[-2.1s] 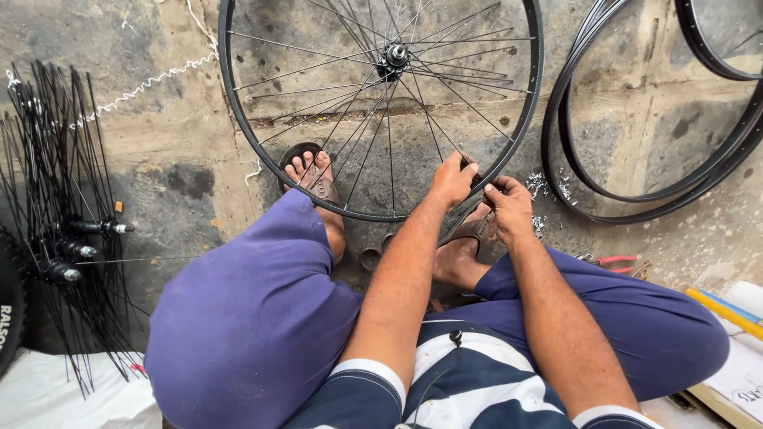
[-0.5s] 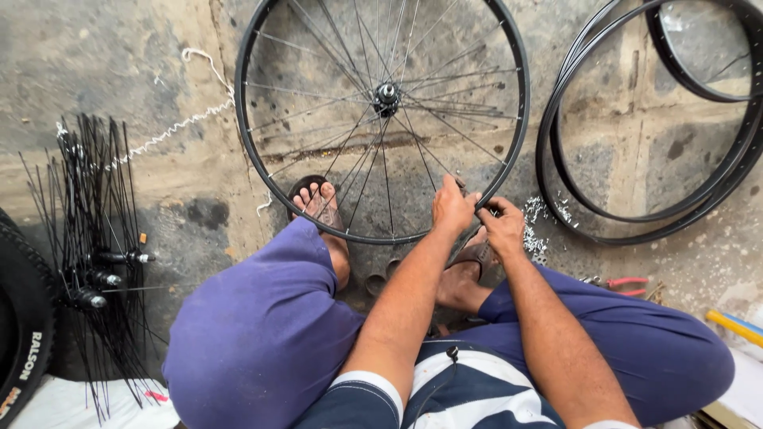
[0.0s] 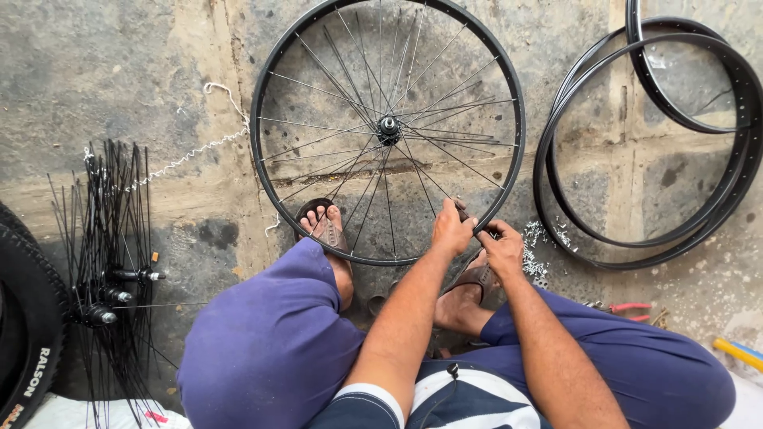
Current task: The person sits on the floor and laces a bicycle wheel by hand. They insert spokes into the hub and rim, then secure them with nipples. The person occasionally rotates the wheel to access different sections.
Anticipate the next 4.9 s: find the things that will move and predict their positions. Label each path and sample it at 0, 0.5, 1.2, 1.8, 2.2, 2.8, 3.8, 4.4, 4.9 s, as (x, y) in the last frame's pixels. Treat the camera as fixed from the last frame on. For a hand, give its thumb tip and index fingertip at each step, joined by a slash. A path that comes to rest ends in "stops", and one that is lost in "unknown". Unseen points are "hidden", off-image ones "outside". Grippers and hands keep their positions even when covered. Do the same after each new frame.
left hand: (476, 219)/(459, 206) (476, 218)/(458, 205) (476, 218)/(458, 205) (474, 218)/(458, 204) (472, 220)/(455, 206) (473, 219)/(456, 204) (470, 220)/(472, 220) (474, 216)/(471, 208) (470, 211)/(462, 213)
right hand: (478, 231)/(481, 225) (477, 230)/(479, 223) (476, 231)/(479, 225) (477, 229)/(479, 224) (477, 229)/(478, 224) (476, 229)/(478, 224) (478, 230)/(479, 224) (482, 224)/(479, 217) (489, 209)/(494, 202)

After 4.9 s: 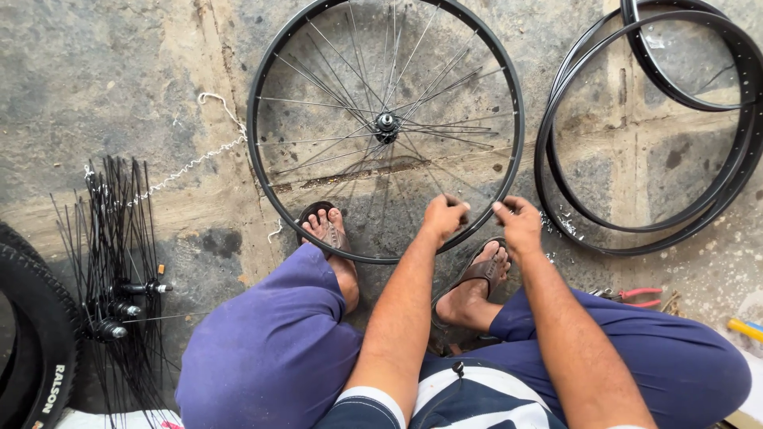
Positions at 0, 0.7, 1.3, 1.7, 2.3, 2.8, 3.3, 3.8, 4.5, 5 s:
left hand: (472, 204)/(464, 207) (482, 212)/(477, 205) (480, 213)/(476, 208) (480, 213)/(476, 208) (479, 213)/(475, 208) (478, 213)/(475, 208) (475, 213)/(472, 207) (475, 213)/(471, 208) (472, 199)/(461, 198) (477, 218)/(480, 200)
right hand: (491, 201)/(496, 194) (508, 219)/(507, 224) (492, 233)/(493, 229) (489, 233)/(491, 226) (489, 233)/(491, 225) (487, 233)/(487, 226) (484, 231)/(484, 224) (483, 231)/(485, 225) (484, 228)/(486, 224) (476, 222)/(478, 214)

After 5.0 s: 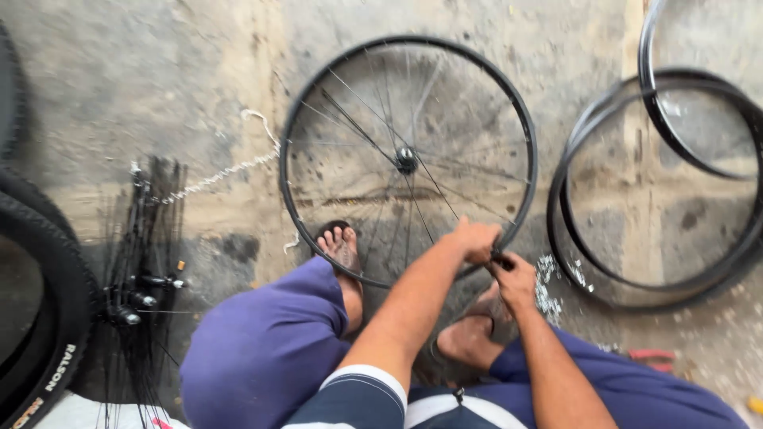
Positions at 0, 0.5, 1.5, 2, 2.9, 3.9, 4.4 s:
black spoked bicycle wheel: (407, 161) (408, 159) (407, 160) (407, 162) (406, 160) (492, 221) (508, 208)
left hand: (489, 258)/(494, 240) (486, 252)/(495, 240) (486, 256)/(496, 241) (485, 256)/(496, 243) (489, 256)/(489, 246) (582, 123)/(527, 85) (651, 212)/(599, 167)
right hand: (488, 261)/(491, 254) (487, 262)/(490, 251) (488, 267)/(493, 256) (486, 266)/(491, 256) (484, 271)/(489, 259) (570, 229)/(555, 231) (463, 213)/(479, 210)

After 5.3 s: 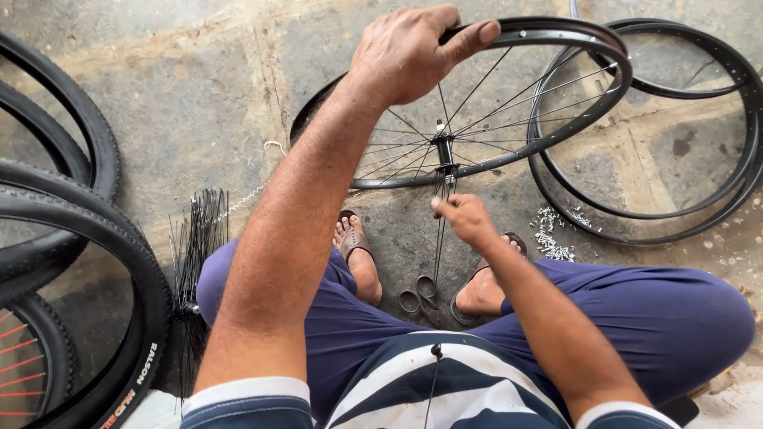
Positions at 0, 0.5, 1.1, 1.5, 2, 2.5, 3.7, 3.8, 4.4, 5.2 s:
black spoked bicycle wheel: (445, 149) (441, 147) (435, 133) (438, 136) (452, 126) (436, 136) (417, 128) (418, 131) (419, 144) (421, 148)
left hand: (488, 41)/(442, 57) (489, 32)/(456, 35) (482, 31)/(466, 13) (484, 35)/(452, 20) (452, 91)/(439, 68) (440, 159)/(434, 142) (407, 124)/(409, 130) (409, 120)/(409, 128) (407, 139)/(399, 121) (423, 179)/(410, 168)
right hand: (432, 201)/(436, 214) (463, 202)/(472, 211) (533, 157)/(496, 162) (450, 175)/(453, 140) (453, 161)/(448, 157) (454, 151)/(456, 150) (477, 178)/(492, 181) (472, 186)/(483, 186) (433, 222)/(455, 206) (435, 160)/(442, 160)

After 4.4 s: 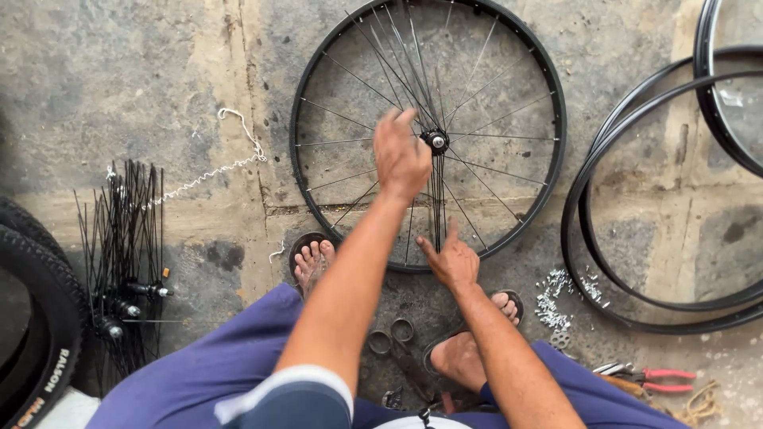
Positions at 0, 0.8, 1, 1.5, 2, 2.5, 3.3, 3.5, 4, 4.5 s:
left hand: (422, 139)/(417, 114) (428, 187)/(414, 167) (430, 182)/(421, 163) (433, 181)/(424, 174) (417, 169)/(407, 162) (440, 196)/(441, 208) (435, 217)/(422, 212) (435, 218)/(421, 212) (437, 220)/(422, 213) (437, 220)/(421, 207)
right hand: (427, 238)/(456, 220) (449, 162)/(457, 163) (435, 178)/(438, 177) (458, 184)/(482, 164) (437, 221)/(434, 230) (417, 259)/(415, 261) (465, 257)/(471, 269) stops

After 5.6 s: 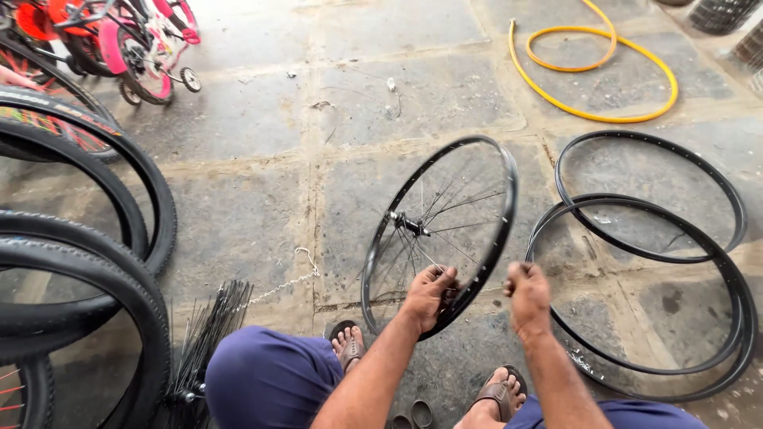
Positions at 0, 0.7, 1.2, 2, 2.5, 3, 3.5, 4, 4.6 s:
black spoked bicycle wheel: (415, 226) (394, 237) (380, 238) (370, 238) (366, 238) (369, 232) stops
left hand: (452, 269)/(452, 275) (433, 271)/(432, 277) (426, 271)/(424, 275) (417, 268)/(418, 271) (416, 269)/(418, 272) (419, 269)/(421, 263) (422, 264)/(421, 269) (428, 274)/(436, 270) (424, 265)/(433, 274)
right hand: (513, 266)/(511, 267) (488, 332)/(484, 326) (481, 333)/(476, 332) (431, 294)/(430, 286) (426, 284)/(437, 271) (424, 282)/(430, 256) (425, 278)/(432, 253) stops

